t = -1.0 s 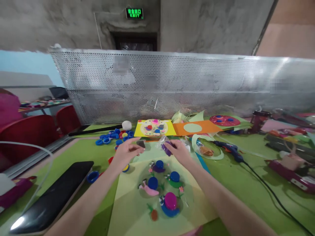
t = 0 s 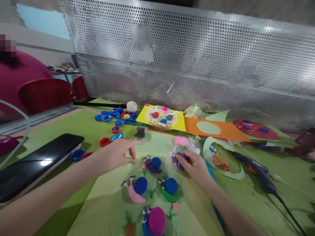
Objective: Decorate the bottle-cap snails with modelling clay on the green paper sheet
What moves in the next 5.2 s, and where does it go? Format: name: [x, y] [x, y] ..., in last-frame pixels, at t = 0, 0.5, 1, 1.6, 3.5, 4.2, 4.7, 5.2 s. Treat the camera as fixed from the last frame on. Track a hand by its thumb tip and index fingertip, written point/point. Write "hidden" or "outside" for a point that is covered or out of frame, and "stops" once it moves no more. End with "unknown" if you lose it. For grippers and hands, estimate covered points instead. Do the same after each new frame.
left hand: [136, 158]/[145, 144] [129, 165]/[144, 153] [131, 162]/[141, 155] [124, 165]/[144, 154] unknown
right hand: [177, 155]/[178, 162] [175, 157]/[178, 164] [175, 158]/[178, 165] [174, 158]/[179, 166] [174, 159]/[181, 168] [173, 159]/[183, 168] [173, 159]/[181, 168] [174, 158]/[180, 166]

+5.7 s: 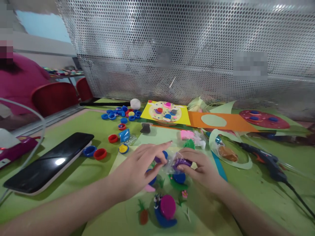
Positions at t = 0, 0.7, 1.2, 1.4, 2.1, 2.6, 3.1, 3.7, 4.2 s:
purple clay in clear bag: [182, 164] [179, 168] [180, 171] [180, 172] [191, 154] [189, 155] stops
left hand: [159, 162]/[172, 145] [165, 170]/[167, 135] [164, 177]/[152, 129] [165, 176]/[161, 131] [160, 148]/[151, 124] [163, 153]/[157, 134] [158, 148]/[159, 135] [160, 152]/[164, 151] [161, 153]/[165, 156]
right hand: [176, 164]/[175, 166] [174, 172]/[174, 169] [173, 173]/[174, 174] [174, 171]/[175, 177] [185, 149]/[186, 153] [183, 150]/[186, 156] [181, 151]/[185, 156] stops

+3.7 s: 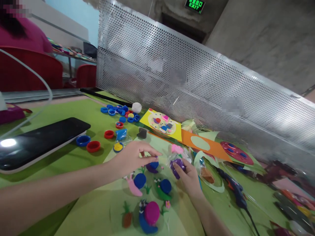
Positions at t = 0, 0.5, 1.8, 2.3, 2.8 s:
left hand: [159, 158]/[161, 158] [158, 159]/[160, 163] [158, 186]/[172, 169] [175, 199]/[194, 194] [177, 199]/[195, 190]

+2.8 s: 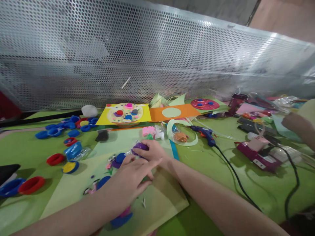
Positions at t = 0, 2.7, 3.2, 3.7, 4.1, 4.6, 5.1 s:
purple clay in clear bag: [140, 148] [141, 154] [144, 153] [143, 153] [126, 159] [129, 155] [124, 165]
right hand: [133, 150]/[143, 153] [135, 152]/[139, 155] [136, 151]/[141, 153] [133, 153]/[137, 153] [125, 157]/[127, 157] [126, 157]/[127, 151] [122, 153]/[118, 160]

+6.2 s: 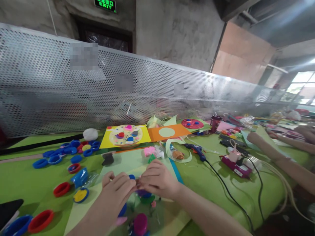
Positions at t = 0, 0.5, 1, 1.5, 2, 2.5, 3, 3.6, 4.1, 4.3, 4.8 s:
purple clay in clear bag: [144, 191] [127, 167] [123, 165] [123, 166] [125, 170] [126, 170] [126, 171] [120, 160] [121, 168] stops
teal clay in clear bag: [172, 148] [171, 148] [171, 148] [171, 147] [169, 148] [170, 144] [167, 145] [156, 150] [146, 166] [144, 165] [133, 169]
left hand: [135, 201]/[135, 189] [121, 168]/[122, 166] [117, 163]/[117, 164] [118, 167]/[119, 165] [120, 170]/[122, 169] [120, 170]/[123, 171] [121, 171]/[124, 170] [110, 165]/[114, 162] [110, 170]/[116, 169] [116, 172]/[120, 174] [142, 182]/[137, 188]
right hand: [139, 187]/[136, 184] [159, 154]/[156, 147] [169, 153]/[170, 149] [174, 150]/[171, 142] [170, 151]/[170, 145] [172, 146]/[169, 139] [165, 148]/[160, 145] [164, 147]/[158, 145] [153, 158]/[150, 155] [151, 159]/[151, 155] [143, 174]/[139, 171]

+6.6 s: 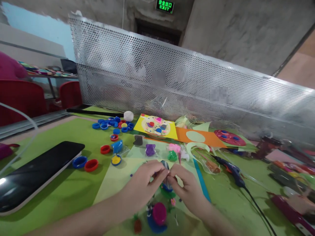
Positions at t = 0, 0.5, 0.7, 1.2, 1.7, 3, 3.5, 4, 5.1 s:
teal clay in clear bag: [165, 167] [168, 166] [168, 164] [165, 167] [168, 169] [175, 174] [178, 173] [176, 173] [177, 170]
left hand: [166, 168]/[164, 182] [168, 169]/[162, 183] [169, 174]/[163, 188] [175, 187]/[161, 195] [172, 182]/[167, 199] [159, 167]/[159, 151] [162, 166]/[157, 136] [165, 168]/[152, 134] [166, 164]/[149, 136]
right hand: [169, 175]/[172, 186] [175, 171]/[179, 184] [174, 176]/[178, 186] [170, 186]/[177, 197] [174, 187]/[189, 199] [171, 184]/[171, 166] [172, 179]/[173, 162] [171, 179]/[170, 164] [173, 175]/[173, 161]

